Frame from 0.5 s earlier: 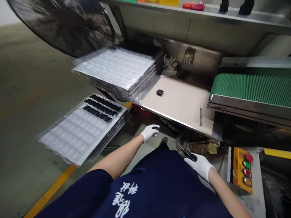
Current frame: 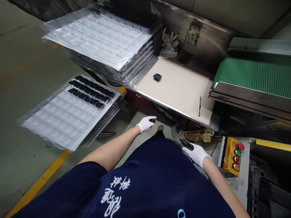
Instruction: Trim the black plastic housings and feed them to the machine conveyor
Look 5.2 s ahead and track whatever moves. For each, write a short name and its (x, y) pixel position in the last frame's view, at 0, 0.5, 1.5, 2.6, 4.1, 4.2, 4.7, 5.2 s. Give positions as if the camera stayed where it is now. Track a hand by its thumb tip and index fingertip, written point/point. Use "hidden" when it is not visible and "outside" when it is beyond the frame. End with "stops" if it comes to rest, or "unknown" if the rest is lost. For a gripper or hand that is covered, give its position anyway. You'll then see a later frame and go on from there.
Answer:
black plastic housing: (152, 121) (153, 121) (153, 122) (177, 133) (182, 136) (182, 136) (175, 131) (166, 134)
black air blow gun with bent nozzle: (186, 143) (181, 141) (183, 140) (203, 139) (201, 138) (199, 138) (201, 138) (210, 141)
left hand: (157, 121)/(157, 119) (157, 121)/(157, 118) (156, 121)/(156, 118) (177, 134)/(186, 129) (182, 135)/(190, 129) (183, 135)/(191, 130) (180, 126)/(186, 127) (162, 125)/(182, 128)
right hand: (182, 150)/(184, 151) (179, 145)/(181, 147) (180, 146)/(182, 148) (189, 141)/(187, 139) (190, 141)/(188, 136) (188, 141)/(187, 137) (189, 138)/(188, 138) (194, 141)/(193, 140)

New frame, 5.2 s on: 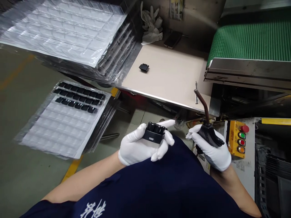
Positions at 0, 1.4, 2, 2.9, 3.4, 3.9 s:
black plastic housing: (154, 133) (166, 134) (144, 115) (136, 121) (89, 111) (51, 100)
black air blow gun with bent nozzle: (209, 131) (220, 143) (195, 145) (203, 135) (180, 131) (145, 119)
left hand: (146, 123)/(174, 122) (159, 121)/(187, 128) (146, 108)/(150, 109) (132, 111)/(149, 111) (83, 97)/(112, 97) (40, 90)/(68, 88)
right hand: (191, 134)/(190, 132) (205, 146)/(198, 134) (196, 148)/(191, 141) (195, 139)/(193, 134) (172, 133)/(173, 130) (142, 122)/(141, 123)

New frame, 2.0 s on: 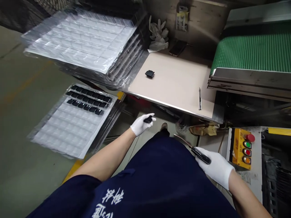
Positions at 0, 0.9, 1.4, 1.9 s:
black plastic housing: (148, 119) (141, 126) (102, 115) (68, 103)
black air blow gun with bent nozzle: (198, 153) (207, 143) (183, 137) (150, 123)
left hand: (151, 113)/(155, 114) (139, 117)/(154, 116) (97, 102)/(122, 103) (60, 95)/(83, 93)
right hand: (199, 156)/(194, 148) (198, 147)/(197, 141) (175, 139)/(177, 136) (146, 126)/(145, 127)

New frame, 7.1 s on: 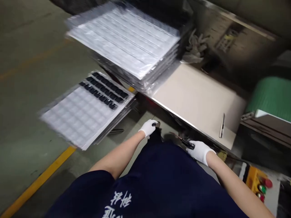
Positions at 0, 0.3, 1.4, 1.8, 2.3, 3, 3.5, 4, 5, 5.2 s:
black plastic housing: (155, 125) (158, 126) (160, 129) (158, 127) (151, 119) (153, 118) (172, 123) (216, 119) (182, 69) (179, 65)
black air blow gun with bent nozzle: (186, 143) (187, 148) (186, 145) (186, 147) (189, 146) (186, 146) (198, 156) (218, 154) hidden hidden
left hand: (159, 124)/(159, 122) (162, 127)/(162, 124) (163, 131)/(163, 128) (161, 126)/(161, 123) (155, 117)/(155, 116) (160, 118)/(159, 116) (178, 126)/(176, 123) (217, 119)/(224, 118) (182, 68)/(191, 72) (179, 63)/(186, 66)
right hand: (187, 150)/(188, 151) (189, 154)/(189, 155) (186, 153)/(186, 153) (187, 154)/(187, 154) (187, 154)/(188, 156) (186, 154)/(186, 155) (197, 161)/(199, 163) (217, 149)/(216, 151) (179, 74)/(183, 70) (178, 71)/(179, 74)

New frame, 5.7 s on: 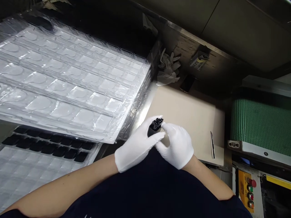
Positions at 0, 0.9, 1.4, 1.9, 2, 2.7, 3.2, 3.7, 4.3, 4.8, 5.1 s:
black plastic housing: (155, 127) (164, 128) (162, 130) (161, 133) (161, 134) (162, 133) (164, 137) (164, 134) stops
left hand: (165, 131)/(163, 116) (164, 134)/(166, 120) (163, 131)/(162, 132) (166, 139)/(162, 138) (165, 140)/(162, 138) (167, 135)/(163, 138) (168, 139)/(164, 142) (168, 136)/(164, 139) (169, 135)/(165, 138) (165, 136)/(167, 137) (167, 137)/(168, 137)
right hand: (158, 137)/(160, 129) (162, 131)/(161, 138) (162, 138)/(161, 145) (165, 134)/(170, 135) (164, 134)/(171, 136) (173, 137)/(173, 144) (172, 131)/(174, 143) (171, 143)/(174, 145) (166, 142)/(175, 146) (165, 144)/(174, 145) (175, 138)/(173, 143)

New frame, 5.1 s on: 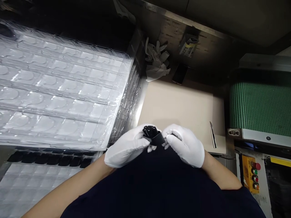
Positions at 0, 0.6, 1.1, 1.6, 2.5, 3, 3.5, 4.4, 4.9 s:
black plastic housing: (154, 135) (159, 128) (161, 128) (158, 130) (156, 133) (154, 129) (156, 137) (149, 128) (147, 129)
left hand: (153, 139)/(157, 138) (159, 139)/(163, 129) (161, 135)/(163, 124) (161, 135)/(165, 122) (157, 134)/(164, 121) (154, 129)/(165, 121) unknown
right hand: (165, 137)/(163, 143) (159, 131)/(164, 134) (157, 130)/(160, 148) (154, 132)/(158, 154) (155, 131)/(157, 152) (155, 127)/(154, 146) (151, 139)/(156, 155) (157, 128)/(159, 138) (155, 128)/(157, 141)

